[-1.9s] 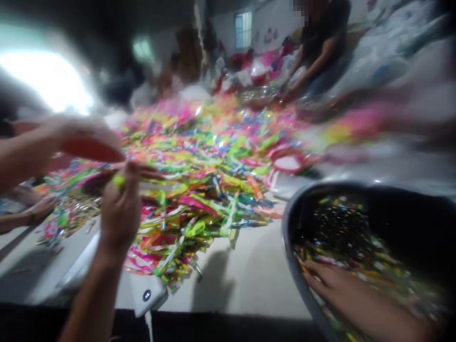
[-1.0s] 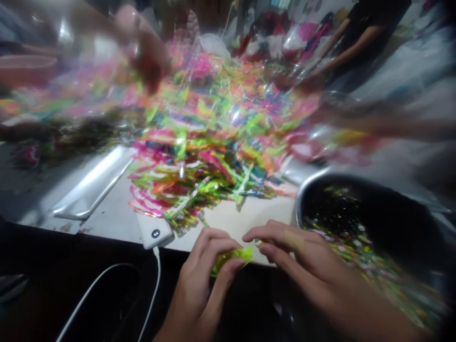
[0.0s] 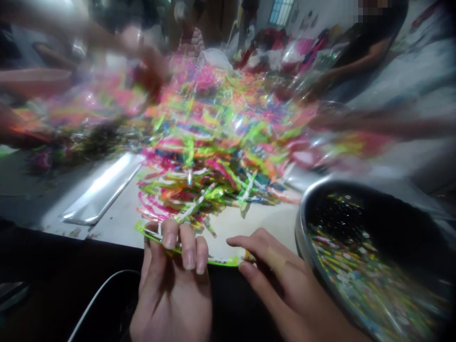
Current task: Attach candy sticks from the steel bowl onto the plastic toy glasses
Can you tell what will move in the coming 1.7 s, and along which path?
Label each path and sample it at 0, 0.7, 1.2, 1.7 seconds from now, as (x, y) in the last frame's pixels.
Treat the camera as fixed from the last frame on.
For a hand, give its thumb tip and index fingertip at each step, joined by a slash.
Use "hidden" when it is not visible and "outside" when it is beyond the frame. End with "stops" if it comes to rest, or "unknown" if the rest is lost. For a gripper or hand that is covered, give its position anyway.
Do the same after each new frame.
lime green toy glasses: (187, 250) (190, 250) (200, 200) hidden
single candy stick: (249, 256) (253, 262) (251, 202) hidden
left hand: (162, 241)/(162, 234) (165, 241)/(164, 236) (186, 228)/(174, 214) (222, 222)/(211, 213)
right hand: (243, 262)/(227, 242) (246, 261)/(230, 237) (242, 201)/(236, 205) (255, 132)/(251, 130)

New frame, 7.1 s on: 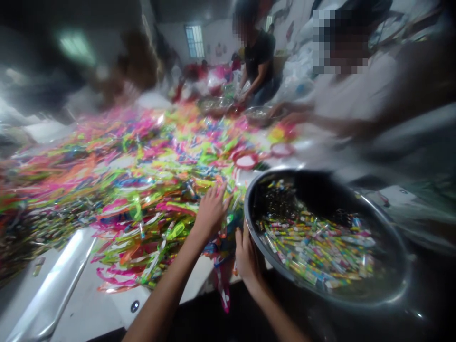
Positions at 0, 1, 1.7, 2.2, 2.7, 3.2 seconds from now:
pink toy glasses: (225, 290) (218, 269) (207, 282) stops
left hand: (230, 198)/(227, 185) (213, 291)/(221, 276) (208, 319)/(210, 300) outside/(272, 340) outside (230, 306)/(238, 300)
right hand: (237, 229)/(240, 215) (315, 271)/(297, 257) (286, 243)/(289, 243) (282, 234)/(282, 234) (290, 240)/(273, 228) (280, 231)/(278, 224)

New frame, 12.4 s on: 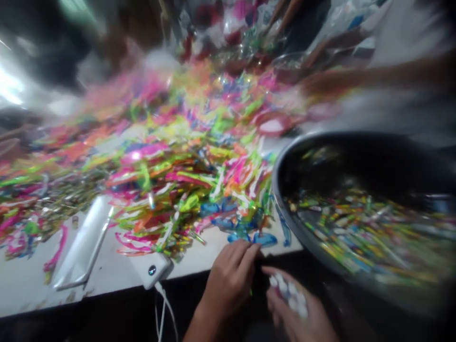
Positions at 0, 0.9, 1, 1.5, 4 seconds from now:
blue toy glasses: (253, 239) (230, 262) (230, 264) (214, 307) hidden
blue toy glasses: (284, 228) (284, 228) (284, 228) (284, 228) (251, 288)
bunch of candy sticks: (289, 294) (285, 288) (285, 292) (299, 341) (303, 313)
left hand: (244, 257)/(256, 240) (220, 251)/(236, 258) (222, 252)/(233, 254) (265, 302)/(245, 293) (269, 313)/(270, 301)
right hand: (267, 283)/(264, 268) (265, 277)/(266, 271) (263, 281)/(265, 274) (273, 310)/(264, 296) (275, 303)/(272, 318)

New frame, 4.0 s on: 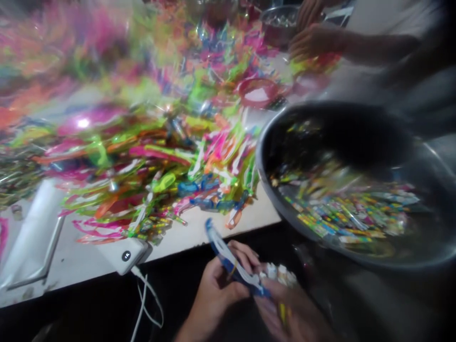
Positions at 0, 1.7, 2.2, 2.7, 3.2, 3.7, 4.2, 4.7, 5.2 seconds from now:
blue toy glasses: (232, 260) (142, 194) hidden hidden hidden hidden hidden hidden hidden
orange toy glasses: (236, 213) (236, 213) (244, 214) (269, 220) (243, 255) (210, 284) (208, 281) (226, 260) hidden
bunch of candy sticks: (278, 277) (258, 253) (238, 244) (327, 254) (295, 267) (289, 289) (281, 299) (277, 295) (268, 273)
left hand: (247, 286)/(249, 272) (204, 215)/(196, 208) unknown
right hand: (254, 273)/(249, 284) (243, 243)/(234, 228) (246, 240)/(228, 228) (288, 231)/(284, 228) (268, 261)/(262, 231) (264, 276)/(252, 268) (273, 280)/(252, 279) (255, 277)/(238, 258) unknown

